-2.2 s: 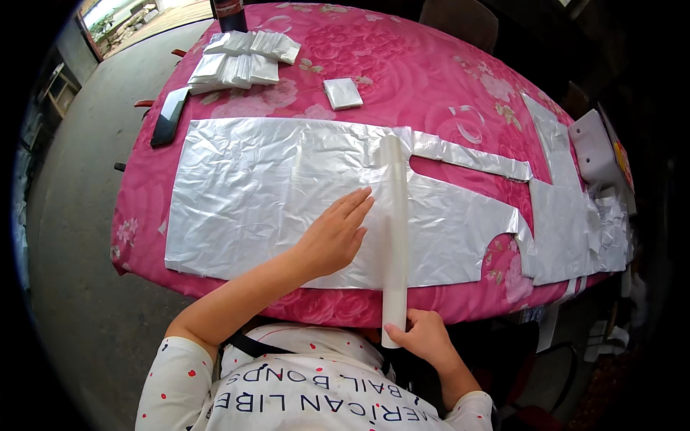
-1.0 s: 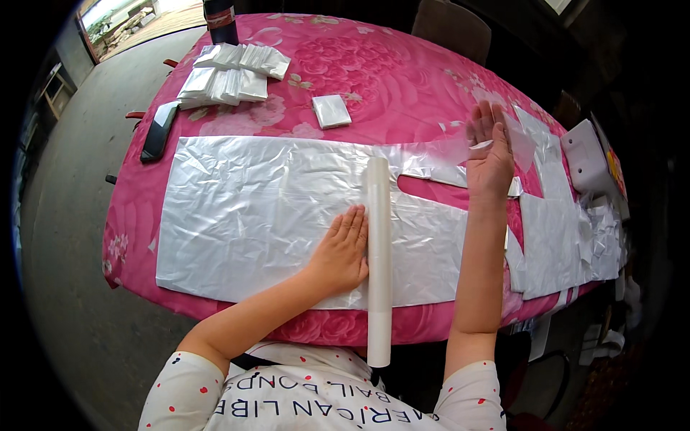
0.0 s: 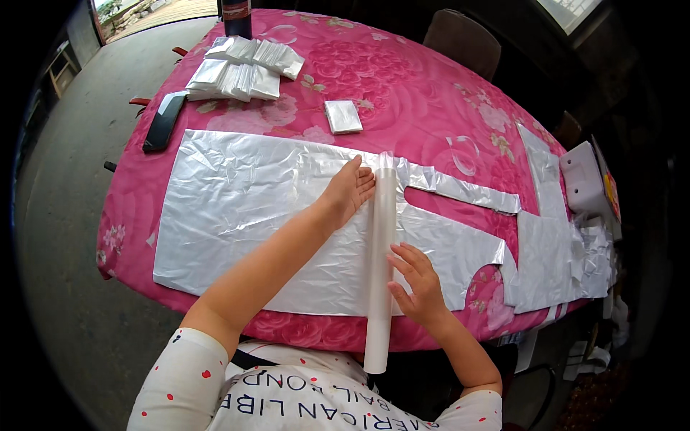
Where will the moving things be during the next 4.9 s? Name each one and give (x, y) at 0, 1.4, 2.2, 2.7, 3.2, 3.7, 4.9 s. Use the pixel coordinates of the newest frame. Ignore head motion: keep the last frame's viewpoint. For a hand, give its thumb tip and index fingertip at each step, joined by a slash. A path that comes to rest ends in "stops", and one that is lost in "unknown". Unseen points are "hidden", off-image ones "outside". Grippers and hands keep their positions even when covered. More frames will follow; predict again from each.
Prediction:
white plastic pipe: (382, 267) (182, 229) (256, 241) (255, 270) (255, 299) (251, 327) (313, 249)
thin translucent plastic bag: (291, 215) (184, 202) (263, 218) (267, 239) (265, 276) (365, 229) (323, 226)
left hand: (355, 157)/(371, 168) (194, 319)/(176, 292) (221, 343)/(258, 321) (236, 310)/(256, 319) (235, 341)/(251, 347) (218, 368)/(226, 360) (315, 346)/(321, 295)
right hand: (387, 285)/(389, 257) (168, 215)/(171, 178) (250, 205)/(256, 183) (264, 216)/(280, 202) (305, 205)/(310, 212) (422, 173)/(422, 180) (351, 191)/(364, 170)

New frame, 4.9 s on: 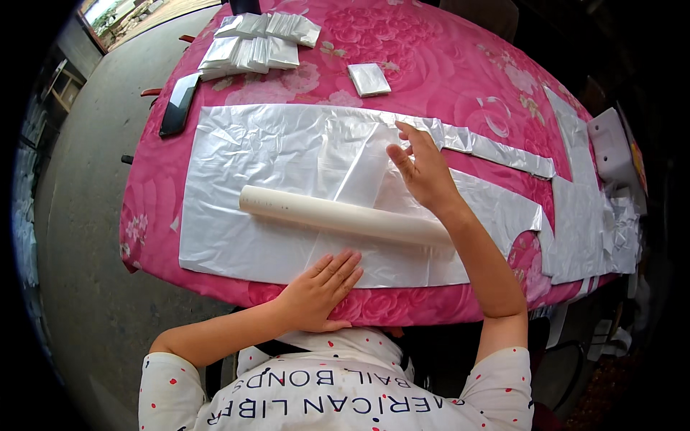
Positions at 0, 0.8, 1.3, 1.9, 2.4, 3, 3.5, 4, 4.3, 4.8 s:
white plastic pipe: (347, 219) (395, 228) (348, 167) (352, 150) stops
thin translucent plastic bag: (357, 194) (351, 235) (355, 229) (351, 228) (355, 241) (358, 213) (358, 214) (358, 234) (354, 247) (350, 220)
left hand: (352, 322)/(358, 268) (339, 322)/(367, 283) (357, 312)/(379, 287) (333, 322)/(360, 309) (338, 275)/(352, 252) (355, 278)/(355, 235) (347, 255)/(355, 222) (345, 274)/(363, 256) (339, 275)/(356, 255) (337, 231)/(316, 194)
right hand: (385, 153)/(396, 132) (430, 250)/(422, 223) (379, 179)/(359, 156) (379, 277)/(353, 262) (376, 266)/(366, 251) (368, 229)/(375, 239) (379, 237)/(366, 214) (384, 251)/(366, 245) (377, 260)/(369, 253) (367, 221)/(372, 233)

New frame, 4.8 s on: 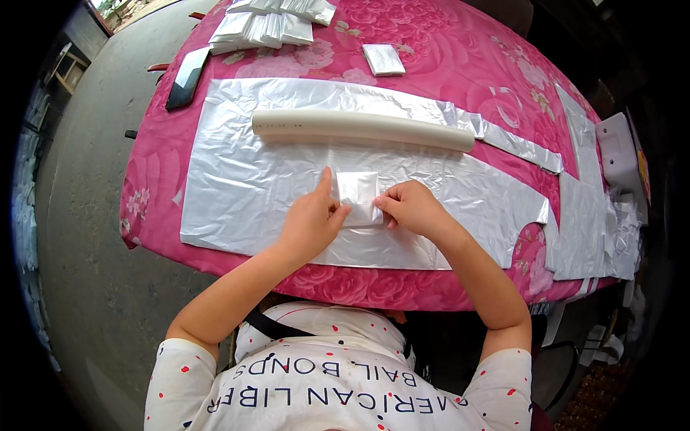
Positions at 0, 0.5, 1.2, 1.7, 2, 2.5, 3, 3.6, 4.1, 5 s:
white plastic pipe: (365, 127) (365, 127) (365, 127) (365, 127) (365, 127) (365, 127) (365, 127) (367, 131) (400, 214) (434, 225)
thin translucent plastic bag: (359, 198) (358, 195) (362, 195) (356, 196) (330, 235) (288, 299) (375, 56) (387, 57) stops
thin translucent plastic bag: (318, 167) (318, 167) (318, 167) (318, 167) (318, 167) (318, 167) (318, 167) (318, 167) (318, 167) (439, 185)
left hand: (345, 209)/(325, 170) (332, 196)/(313, 151) (383, 234)/(355, 167) (325, 294)/(331, 259) (284, 306)/(292, 302) (287, 308)/(287, 298) (285, 294)/(287, 270) (301, 289)/(305, 264) (393, 259)/(396, 192) (431, 257)/(442, 206)
right hand: (376, 200)/(380, 213) (375, 194)/(383, 211) (371, 211)/(387, 212) (358, 202)/(364, 176) (290, 248)/(294, 202) (299, 289)/(302, 279) (393, 66)/(394, 70) (405, 144)/(407, 122) (419, 246)/(426, 212) (529, 215)/(535, 216)

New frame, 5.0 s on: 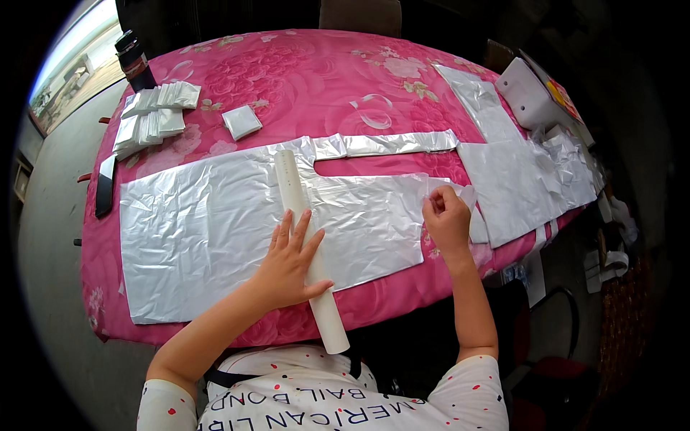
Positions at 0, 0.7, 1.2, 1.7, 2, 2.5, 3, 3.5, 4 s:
white plastic pipe: (309, 253) (313, 252) (327, 251) (320, 254) stops
thin translucent plastic bag: (275, 221) (259, 229) (243, 228) (243, 228) (244, 228) (239, 229) (244, 226) (225, 232) (229, 232)
left hand: (329, 282)/(321, 233) (165, 263)/(168, 259) (283, 253)/(284, 220) (306, 248)/(299, 213) (305, 248)/(298, 214) (310, 248)/(302, 214) (313, 248)/(306, 213) (244, 281)/(246, 261) (217, 262)/(194, 230)
right hand: (424, 203)/(431, 202) (323, 335)/(347, 321) (336, 335)/(350, 324) (320, 275)/(343, 278) (311, 159)/(306, 169) (287, 113)/(278, 100) (146, 299)/(130, 248) (219, 221)/(231, 177) (223, 235)/(221, 226)

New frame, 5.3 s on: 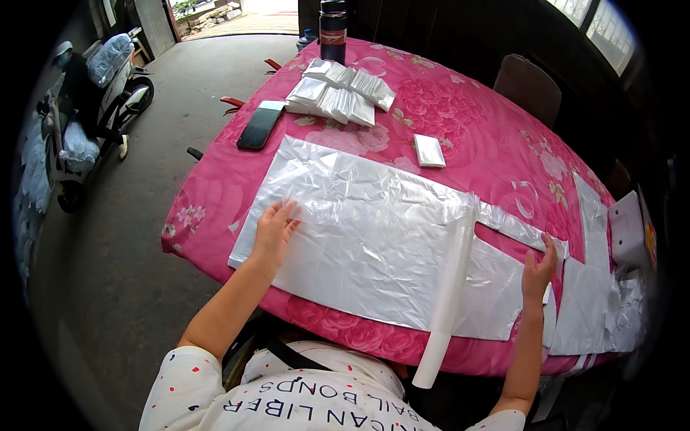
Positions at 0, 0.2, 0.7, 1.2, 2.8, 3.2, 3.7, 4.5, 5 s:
white plastic pipe: (453, 295) (448, 293) (450, 297) (451, 294) (349, 268) (310, 247) (311, 249) (259, 225) (321, 237)
thin translucent plastic bag: (361, 237) (353, 236) (353, 237) (378, 239) (351, 244) (318, 224) (321, 225) (266, 204) (336, 205)
left hand: (289, 203)/(290, 200) (266, 198)/(267, 194) (394, 200)/(395, 181) (444, 190)/(444, 208) (289, 267)/(298, 259) (261, 298)/(267, 281) (295, 226)/(303, 205) (260, 322)/(240, 286) (296, 334)/(313, 310)
right hand: (531, 255)/(543, 238) (462, 274)/(468, 251) (449, 291)/(456, 269) (443, 288)/(450, 268) (377, 271)/(372, 241) (311, 257)/(306, 221) (310, 270)/(307, 226) (241, 209)/(245, 183) (317, 202)/(323, 188)

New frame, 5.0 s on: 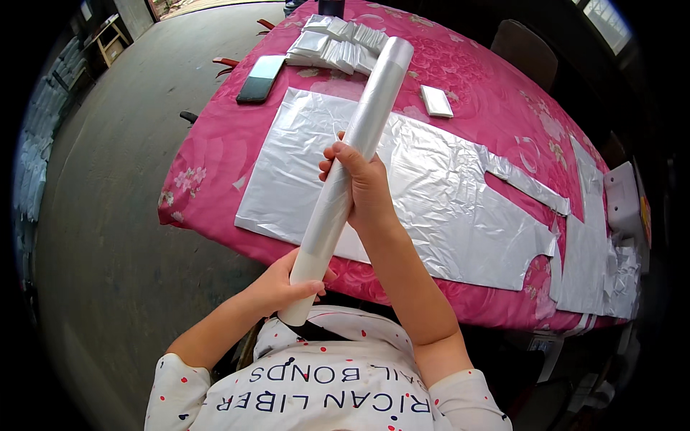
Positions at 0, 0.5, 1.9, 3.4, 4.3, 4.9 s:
white plastic pipe: (343, 181) (378, 204) (337, 270) (407, 223) (409, 234) (416, 162)
thin translucent plastic bag: (356, 148) (395, 172) (370, 241) (398, 203) (397, 214) (394, 231)
left hand: (322, 292)/(332, 265) (350, 294)/(354, 279) (312, 310)/(311, 304) (371, 312)/(385, 265) (375, 303)/(403, 288) (368, 307)/(391, 295)
right hand: (339, 142)/(338, 132) (382, 164)/(384, 154) (430, 186)/(431, 191) (431, 196)/(437, 172) (418, 247)/(408, 223) (420, 229)/(410, 208)

